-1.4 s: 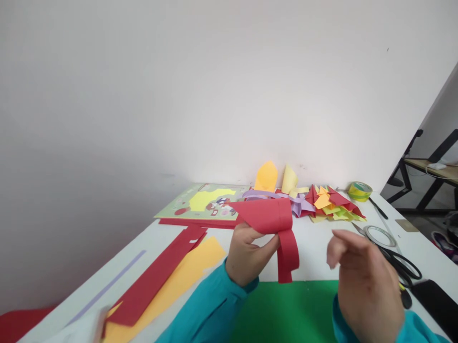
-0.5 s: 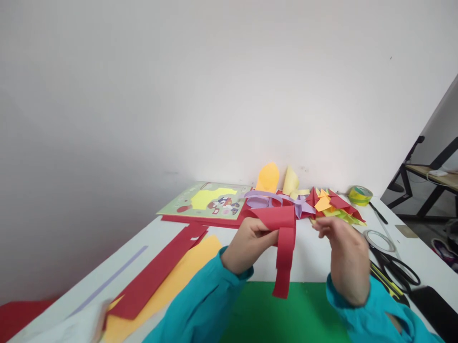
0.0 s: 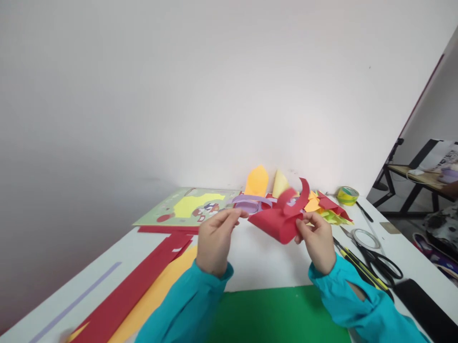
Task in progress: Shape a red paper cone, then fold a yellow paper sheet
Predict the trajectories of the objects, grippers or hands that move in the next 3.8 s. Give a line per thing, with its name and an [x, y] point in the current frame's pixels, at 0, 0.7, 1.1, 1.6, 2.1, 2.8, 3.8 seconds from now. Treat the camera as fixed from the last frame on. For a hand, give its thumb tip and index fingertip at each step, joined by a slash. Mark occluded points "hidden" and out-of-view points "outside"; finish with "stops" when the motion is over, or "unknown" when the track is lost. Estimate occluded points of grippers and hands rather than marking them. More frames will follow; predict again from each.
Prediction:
red paper cone with strips: [278, 220] [281, 222] [281, 222] [281, 219] [283, 197] [278, 200] [252, 213]
left hand: [247, 211]/[248, 219] [276, 228]/[271, 241] [274, 227]/[270, 242] [275, 228]/[265, 244] [280, 246]/[276, 258] [270, 243]/[269, 257] [249, 225]/[249, 226]
right hand: [296, 219]/[298, 222] [300, 225]/[300, 228] [299, 226]/[301, 229] [295, 224]/[299, 225] [294, 217]/[290, 224] [284, 216]/[279, 224] [262, 227]/[262, 230]

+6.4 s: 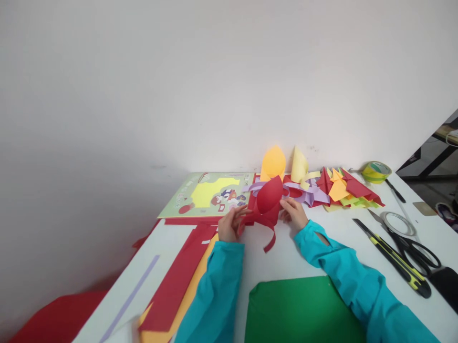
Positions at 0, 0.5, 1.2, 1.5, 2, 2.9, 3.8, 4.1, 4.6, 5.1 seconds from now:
red paper cone with strips: [268, 202] [267, 220] [263, 221] [263, 221] [269, 221] [266, 204] [261, 203] [261, 202] [268, 203] [268, 203]
pale yellow paper cone with strips: [299, 165] [299, 165] [299, 165] [299, 165] [299, 165] [299, 165] [299, 165] [299, 165] [299, 165] [310, 167]
left hand: [236, 206]/[247, 206] [245, 212]/[253, 219] [251, 218]/[257, 217] [252, 220]/[256, 218] [251, 221]/[256, 221] [260, 214]/[253, 218] [260, 216]/[253, 221] [261, 217]/[254, 223] [273, 220]/[262, 226] [310, 183]/[308, 182]
right hand: [278, 200]/[277, 204] [275, 213]/[276, 223] [272, 245]/[274, 218] [276, 228]/[277, 219] [277, 214]/[276, 224] [279, 212]/[282, 205] [281, 223]/[275, 221] [295, 231]/[286, 231] [334, 239]/[326, 240] [329, 238]/[321, 240]

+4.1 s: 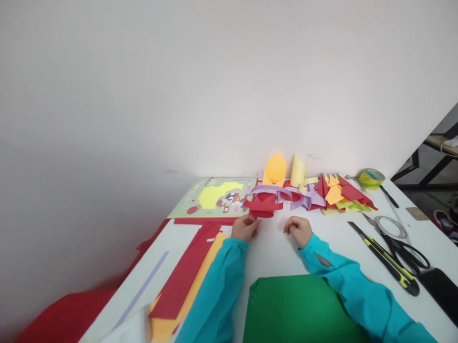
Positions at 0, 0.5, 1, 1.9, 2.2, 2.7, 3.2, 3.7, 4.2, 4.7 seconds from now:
pale yellow paper cone with strips: [298, 171] [298, 171] [301, 173] [300, 194] [299, 222] [299, 223] [295, 212] [293, 204] [295, 208] [295, 208]
left hand: [262, 219]/[255, 225] [273, 220]/[263, 226] [307, 187]/[305, 186] [299, 189]/[300, 188] [298, 217]/[297, 216] [292, 228]/[291, 221] [288, 227]/[276, 224] [289, 214]/[280, 213] [288, 227]/[275, 222] [304, 254]/[299, 239]
right hand: [293, 231]/[285, 231] [329, 240]/[322, 241] [325, 240]/[317, 241] [321, 238]/[313, 237] [309, 249]/[305, 246] [309, 235]/[304, 247] unknown

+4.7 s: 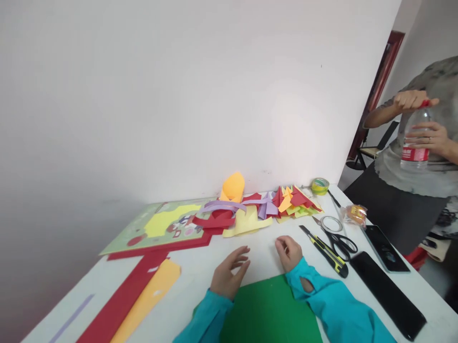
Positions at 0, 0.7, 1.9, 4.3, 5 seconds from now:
green cartoon paper pad with red sheets: [163, 226] [163, 226] [163, 226] [147, 228] [151, 228]
left hand: [250, 262]/[248, 249] [160, 298]/[161, 293] [201, 244]/[205, 239] [182, 234]/[180, 234] [183, 236]/[181, 234]
right hand: [278, 242]/[277, 241] [266, 259]/[269, 238] [273, 249]/[276, 238] [216, 228]/[220, 226] [213, 233]/[213, 232]

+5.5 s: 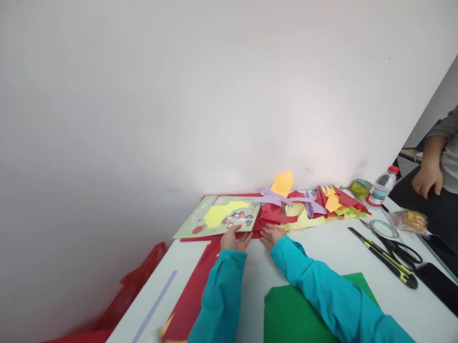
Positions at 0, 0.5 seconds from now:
right hand: [265, 222]/[263, 223] [268, 214]/[266, 214]

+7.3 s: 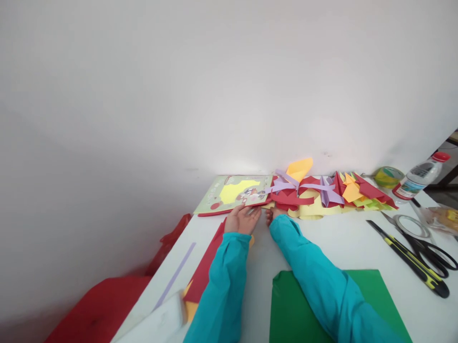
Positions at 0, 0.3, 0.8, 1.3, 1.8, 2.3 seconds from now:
flat pale yellow paper sheet: [266, 206] [265, 206] [264, 206] [263, 205] [258, 230] [283, 245]
left hand: [246, 204]/[252, 199] [243, 204]/[251, 200] [243, 204]/[245, 200] [247, 202]/[244, 193] [247, 201]/[247, 192] [254, 207]/[256, 202]

